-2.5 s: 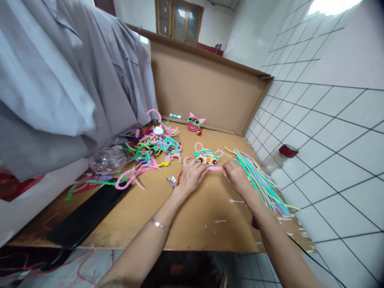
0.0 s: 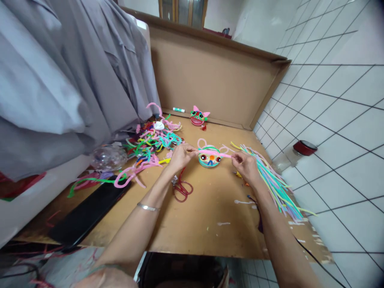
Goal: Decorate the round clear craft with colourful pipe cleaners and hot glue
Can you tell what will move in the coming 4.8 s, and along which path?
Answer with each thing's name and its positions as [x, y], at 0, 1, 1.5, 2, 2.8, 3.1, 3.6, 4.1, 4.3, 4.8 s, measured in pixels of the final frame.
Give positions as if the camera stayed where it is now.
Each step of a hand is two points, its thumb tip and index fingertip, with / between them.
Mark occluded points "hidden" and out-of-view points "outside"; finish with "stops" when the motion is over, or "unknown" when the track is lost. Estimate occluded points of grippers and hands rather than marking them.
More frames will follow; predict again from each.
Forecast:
right hand: [233, 159]/[231, 160] [223, 158]/[221, 159] [222, 161]/[221, 161] [221, 162]/[220, 162] [220, 162]/[219, 163] [220, 163]/[219, 163] [217, 163]/[218, 163] [217, 164]/[219, 163] [216, 165]/[220, 164] [218, 165]/[223, 164]

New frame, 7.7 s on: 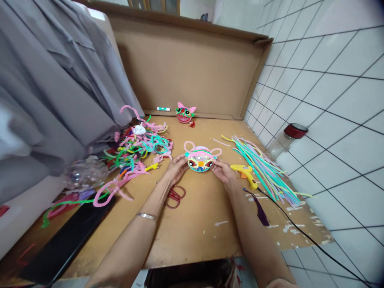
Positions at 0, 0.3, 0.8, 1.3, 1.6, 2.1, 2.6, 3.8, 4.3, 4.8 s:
pink pipe cleaner strip: [200, 154] [198, 153] [195, 152] [193, 153] [194, 154] [196, 153] [203, 154] [197, 155] stops
left hand: [189, 159]/[187, 158] [188, 158]/[185, 157] [185, 157]/[190, 154] [184, 155]/[189, 152] [184, 156]/[189, 153] [185, 157]/[189, 155] [191, 158]/[193, 151] [184, 157]/[192, 153] [184, 156]/[188, 154] [184, 157]/[191, 152]
right hand: [211, 161]/[215, 156] [210, 161]/[214, 156] [206, 162]/[208, 158] [205, 159]/[207, 158] [204, 161]/[208, 158] [207, 161]/[211, 159] [215, 159]/[213, 153] [210, 160]/[211, 153] [210, 160]/[212, 154] [208, 160]/[209, 151]

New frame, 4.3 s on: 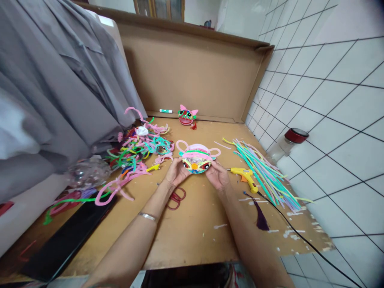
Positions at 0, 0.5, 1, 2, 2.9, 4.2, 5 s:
pink pipe cleaner strip: [197, 155] [197, 158] [197, 158] [207, 156] [205, 158] [203, 156] [198, 158]
round clear craft with face and pink ears: [197, 159] [197, 161] [197, 161] [206, 160] [205, 160] [203, 160] [199, 162]
left hand: [185, 158]/[189, 156] [185, 159]/[192, 154] [185, 158]/[191, 156] [193, 158]/[196, 154] [194, 159]/[197, 155] [192, 160]/[191, 159] [190, 158]/[186, 162]

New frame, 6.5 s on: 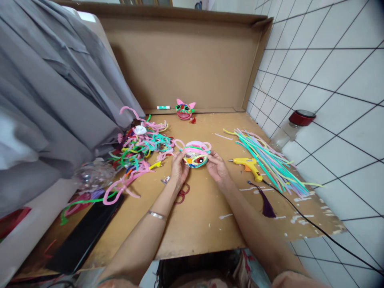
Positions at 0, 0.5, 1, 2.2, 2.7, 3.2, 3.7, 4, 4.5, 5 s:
pink pipe cleaner strip: [195, 151] [196, 152] [197, 153] [194, 153] [195, 154] [196, 154] [197, 152] [197, 150] [207, 137] [198, 141]
round clear craft with face and pink ears: [196, 155] [197, 155] [198, 156] [195, 157] [196, 156] [197, 157] [197, 156] [199, 155] [207, 153] [203, 155]
left hand: [186, 151]/[183, 154] [187, 152]/[182, 158] [186, 151]/[185, 158] [188, 152]/[180, 157] [191, 153]/[181, 156] [193, 153]/[181, 156] [193, 153]/[184, 156] [195, 154]/[187, 155] [190, 151]/[187, 151] [183, 146]/[186, 138]
right hand: [206, 156]/[210, 153] [207, 157]/[212, 154] [208, 156]/[211, 153] [205, 158]/[209, 155] [205, 158]/[209, 155] [207, 159]/[210, 156] [205, 156]/[208, 151] [208, 154]/[208, 148] [217, 151]/[212, 144] [213, 151]/[210, 146]

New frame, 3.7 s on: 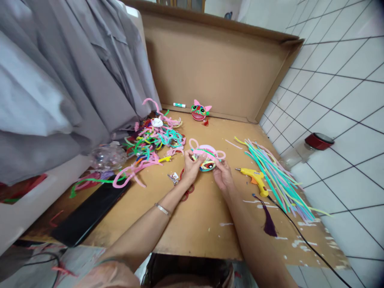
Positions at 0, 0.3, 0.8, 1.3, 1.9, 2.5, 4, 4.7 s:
pink pipe cleaner strip: [207, 155] [208, 153] [220, 142] [211, 145] [213, 147] [216, 148] [214, 155] [213, 155]
round clear craft with face and pink ears: [207, 158] [209, 158] [216, 158] stops
left hand: [204, 155]/[193, 156] [206, 156]/[197, 156] [201, 153]/[198, 152] [197, 147]/[201, 140] [200, 148]/[200, 147] [202, 151]/[203, 152] [208, 156]/[205, 154] [206, 153]/[202, 156]
right hand: [214, 160]/[218, 156] [219, 159]/[218, 153] [227, 158]/[223, 150] [223, 157]/[221, 152] [225, 157]/[222, 151] [227, 156]/[223, 150] [223, 159]/[226, 153] [222, 160]/[225, 153]

